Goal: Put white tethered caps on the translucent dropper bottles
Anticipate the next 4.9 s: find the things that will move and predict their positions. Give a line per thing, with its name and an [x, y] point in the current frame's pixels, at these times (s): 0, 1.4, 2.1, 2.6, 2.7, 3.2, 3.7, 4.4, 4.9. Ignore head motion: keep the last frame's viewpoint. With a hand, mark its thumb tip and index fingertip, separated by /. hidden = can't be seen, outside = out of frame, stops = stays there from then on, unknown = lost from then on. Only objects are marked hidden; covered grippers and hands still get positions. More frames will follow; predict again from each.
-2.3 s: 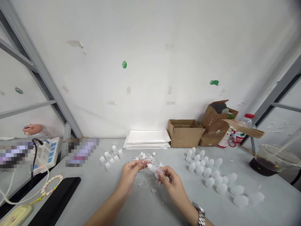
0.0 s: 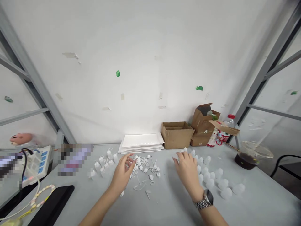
translucent dropper bottle: hidden [156, 163] [147, 173] [147, 171] [148, 171] [145, 170] stops
left hand: [136, 161]/[135, 155] [144, 165]/[144, 167] [143, 168]/[142, 167] [141, 167]/[145, 164] [142, 167]/[145, 164] [140, 165]/[144, 162] [142, 169]/[147, 161] stops
right hand: [175, 158]/[174, 156] [155, 164]/[153, 161] [147, 178]/[147, 176] [145, 175]/[147, 175] [146, 174]/[148, 174] [144, 176]/[145, 176] [151, 176]/[147, 178] [149, 177]/[147, 181] [151, 177]/[148, 182]

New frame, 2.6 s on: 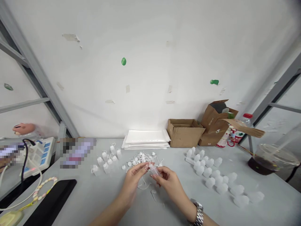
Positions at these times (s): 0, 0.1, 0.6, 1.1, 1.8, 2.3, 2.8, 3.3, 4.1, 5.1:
left hand: [148, 166]/[151, 163] [149, 166]/[151, 162] [146, 164]/[150, 161] [148, 169]/[154, 160] [144, 169]/[152, 161] [146, 169]/[152, 158] [146, 168]/[150, 162] [147, 172]/[154, 162] stops
right hand: [151, 174]/[153, 174] [153, 173]/[154, 173] [150, 175]/[151, 175] [158, 176]/[153, 178] [156, 178]/[153, 181] [157, 178]/[154, 183] [152, 178]/[150, 175] [149, 180]/[151, 184] [152, 178]/[153, 181] [156, 175]/[152, 182]

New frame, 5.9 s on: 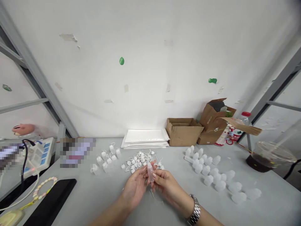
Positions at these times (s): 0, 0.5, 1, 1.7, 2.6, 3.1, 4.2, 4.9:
translucent dropper bottle: [150, 173] [166, 156] [158, 162] [151, 174] [153, 173] [152, 173] [147, 178] [153, 170]
white tethered cap: hidden hidden [147, 164] [145, 165] [147, 164] [148, 165] [143, 173] [150, 166]
left hand: [147, 167]/[155, 162] [148, 170]/[149, 166] [147, 166]/[150, 164] [148, 164]/[149, 165] [148, 164]/[150, 162] [147, 164]/[150, 164] [146, 166]/[151, 168] [146, 168]/[151, 167]
right hand: [152, 174]/[149, 182] [169, 157]/[163, 158] [157, 167]/[155, 166] [151, 180]/[156, 180] [156, 167]/[152, 178] [153, 169]/[151, 177] [150, 174]/[151, 184] [153, 170]/[155, 177]

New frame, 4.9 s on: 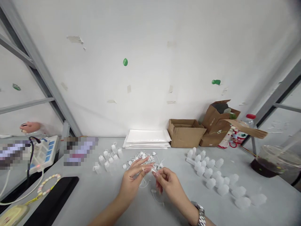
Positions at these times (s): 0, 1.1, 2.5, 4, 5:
translucent dropper bottle: [155, 171] [159, 164] [152, 173] [101, 180] [102, 178]
white tethered cap: [151, 167] [156, 158] [147, 168] [100, 176] [101, 175]
left hand: [148, 169]/[152, 168] [151, 169]/[154, 171] [142, 161]/[144, 160] [103, 180]/[102, 177] [133, 190]/[133, 186]
right hand: [154, 171]/[156, 178] [160, 167]/[160, 167] [154, 177]/[154, 175] [150, 181]/[144, 182] [183, 164]/[183, 161]

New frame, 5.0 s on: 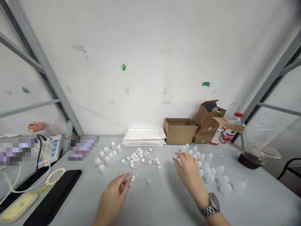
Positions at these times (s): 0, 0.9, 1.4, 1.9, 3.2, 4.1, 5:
translucent dropper bottle: hidden [173, 175] [160, 149] [147, 159] [146, 161] [145, 160] [146, 157]
left hand: [130, 179]/[131, 176] [137, 165]/[139, 162] [140, 161]/[140, 163] [137, 153]/[139, 153] [146, 159]/[150, 156] [143, 160]/[147, 157] [143, 158]/[150, 156]
right hand: [175, 157]/[175, 155] [172, 168]/[173, 173] [160, 151]/[158, 145] [148, 163]/[147, 166] [147, 167]/[149, 167] [148, 170]/[148, 170] [149, 163]/[150, 169]

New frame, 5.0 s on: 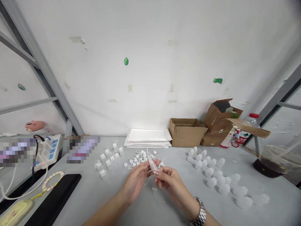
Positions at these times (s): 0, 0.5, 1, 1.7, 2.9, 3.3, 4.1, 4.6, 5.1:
translucent dropper bottle: [154, 168] [154, 171] [152, 171] [154, 171] [162, 159] [158, 163] [154, 174] [153, 170] [154, 168]
white tethered cap: hidden hidden hidden hidden [147, 165] [146, 159] [148, 163] stops
left hand: [148, 164]/[156, 162] [148, 164]/[157, 163] [150, 164]/[155, 161] [149, 167]/[156, 160] [144, 168]/[151, 167] [144, 161]/[150, 157] [148, 162]/[149, 162] stops
right hand: [155, 171]/[156, 178] [156, 174]/[151, 178] [150, 176]/[149, 174] [154, 177]/[152, 176] [162, 163]/[159, 166] [157, 167]/[156, 167] [153, 178]/[153, 176] [156, 166]/[151, 173] [154, 171]/[155, 170]

